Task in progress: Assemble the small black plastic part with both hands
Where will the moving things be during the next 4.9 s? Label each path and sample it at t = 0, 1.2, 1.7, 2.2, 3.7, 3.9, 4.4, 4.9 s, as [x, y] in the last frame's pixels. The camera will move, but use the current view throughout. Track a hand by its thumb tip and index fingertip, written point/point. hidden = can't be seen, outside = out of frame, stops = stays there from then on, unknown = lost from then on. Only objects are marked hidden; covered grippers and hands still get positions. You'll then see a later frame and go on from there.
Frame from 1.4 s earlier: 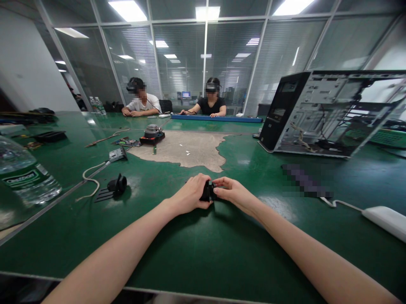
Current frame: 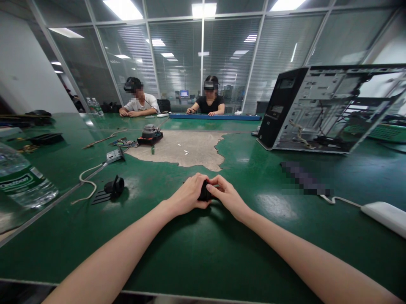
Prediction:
right hand: [207, 186]/[209, 187] [209, 190]/[207, 188] [208, 194]/[209, 188] [208, 194]/[209, 187] [208, 191]/[208, 186] [209, 196]/[211, 188] stops

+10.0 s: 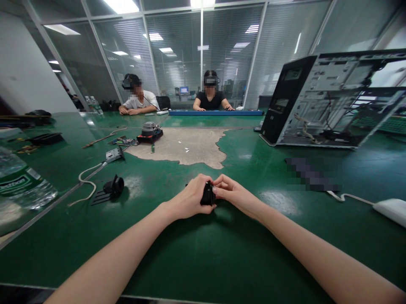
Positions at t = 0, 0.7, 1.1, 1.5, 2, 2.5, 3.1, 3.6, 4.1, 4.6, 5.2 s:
right hand: [214, 189]/[215, 188] [213, 190]/[214, 188] [215, 190]/[216, 187] [215, 197]/[217, 188] [215, 202]/[216, 187] [214, 200]/[214, 187] [214, 196]/[215, 188] [214, 193]/[213, 186] [215, 190]/[216, 188] [214, 198]/[217, 188] [215, 195]/[216, 188]

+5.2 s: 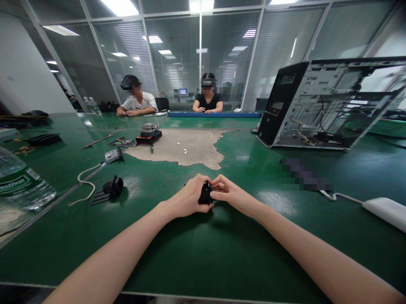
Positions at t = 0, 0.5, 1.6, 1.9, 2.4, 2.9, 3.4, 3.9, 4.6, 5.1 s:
right hand: [212, 194]/[214, 188] [213, 202]/[214, 188] [211, 199]/[213, 187] [212, 189]/[213, 187] [212, 193]/[214, 188] [213, 200]/[215, 188] [213, 203]/[215, 188] [211, 196]/[212, 186] [209, 195]/[210, 189] [208, 198]/[208, 189]

